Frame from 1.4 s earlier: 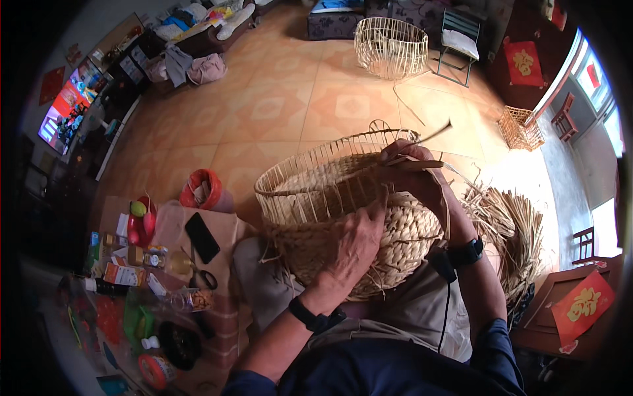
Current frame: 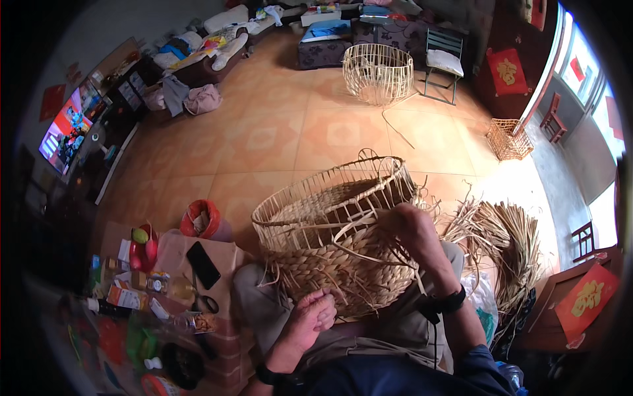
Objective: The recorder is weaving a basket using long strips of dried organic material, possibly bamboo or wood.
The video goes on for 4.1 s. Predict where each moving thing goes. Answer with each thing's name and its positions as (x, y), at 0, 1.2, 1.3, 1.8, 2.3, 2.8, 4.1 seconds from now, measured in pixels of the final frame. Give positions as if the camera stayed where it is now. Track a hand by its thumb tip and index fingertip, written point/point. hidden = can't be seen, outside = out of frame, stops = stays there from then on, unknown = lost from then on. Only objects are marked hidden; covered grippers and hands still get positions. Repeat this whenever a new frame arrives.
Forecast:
partly woven straw basket: (338, 238) (330, 248) (330, 248) (340, 239) (335, 239) (342, 239) (333, 244)
long dried straw strip: (361, 226) (419, 203) (444, 207) (404, 214) (395, 226) (404, 222) (443, 203)
left hand: (329, 299)/(338, 296) (316, 303)/(326, 301) (314, 305)/(323, 302) (334, 310)/(344, 307) (339, 309)/(350, 309) (326, 279)/(343, 280) (387, 231)/(384, 222)
right hand: (390, 218)/(393, 217) (468, 193)/(461, 192) (491, 196)/(486, 193) (406, 227)/(409, 211) (386, 226)/(382, 220) (421, 227)/(422, 223) (436, 222)/(436, 215)

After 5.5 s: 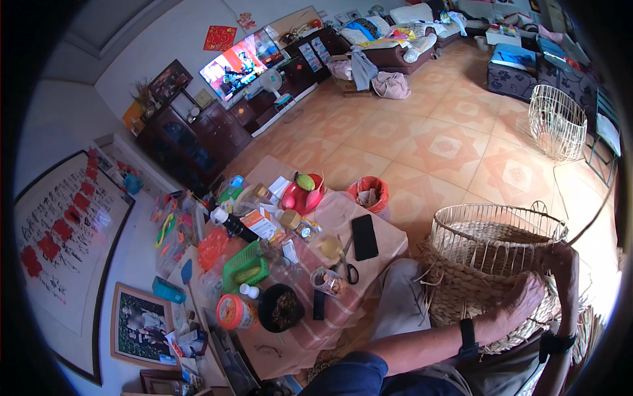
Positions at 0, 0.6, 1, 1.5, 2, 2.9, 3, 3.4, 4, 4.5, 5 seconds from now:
long dried straw strip: (579, 238) (573, 246) (548, 254) (544, 235) (543, 245) (538, 262) (539, 268) (548, 292) stops
left hand: (531, 292)/(530, 284) (525, 285)/(522, 283) (503, 305)/(517, 311) (481, 269)/(525, 272) unknown
right hand: (548, 257)/(547, 259) (539, 265)/(540, 263) (543, 264)/(544, 263) (546, 270)/(550, 264) (550, 273)/(552, 270) (547, 285)/(550, 285) (558, 288)/(558, 287) (575, 315)/(581, 303) (548, 247)/(557, 244) (543, 264)/(554, 257) (523, 250)/(538, 243)

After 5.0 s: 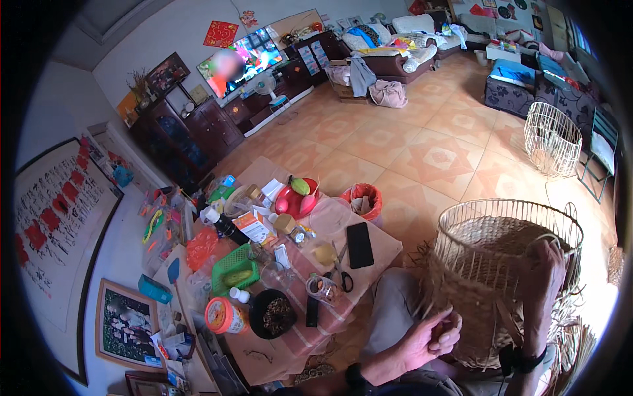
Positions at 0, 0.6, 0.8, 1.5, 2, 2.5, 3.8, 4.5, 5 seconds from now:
partly woven straw basket: (500, 282) (490, 291) (498, 296) (496, 287) (499, 288) (496, 287) (489, 288) stops
long dried straw strip: (544, 303) (544, 303) (544, 303) (544, 303) (518, 296) (490, 288) (482, 300) (487, 286) (477, 297)
left hand: (448, 307)/(453, 326) (461, 311)/(470, 328) (474, 321)/(481, 341) unknown
right hand: (520, 263)/(535, 257) (505, 271)/(516, 270) (518, 280)/(528, 280) (520, 290)/(525, 283) (497, 305)/(500, 295) (488, 318)/(493, 310) (474, 328)/(478, 322) (488, 316)/(493, 293) (474, 324)/(478, 316)

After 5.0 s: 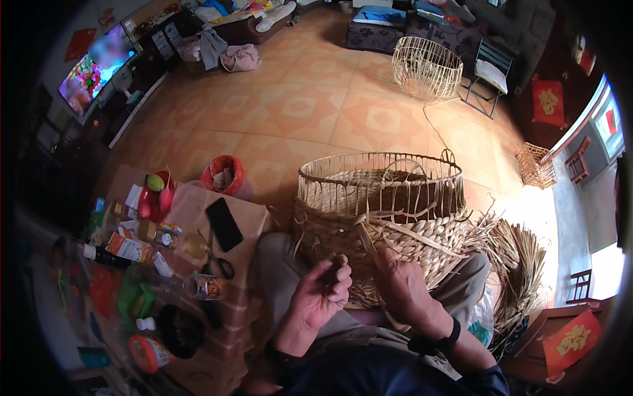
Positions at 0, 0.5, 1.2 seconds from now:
long dried straw strip: (369, 243) (391, 251) (379, 272)
left hand: (327, 258)/(342, 261) (337, 255)/(362, 259) (342, 254)/(368, 249)
right hand: (380, 270)/(380, 259) (411, 287)/(410, 289) (394, 252)/(387, 233)

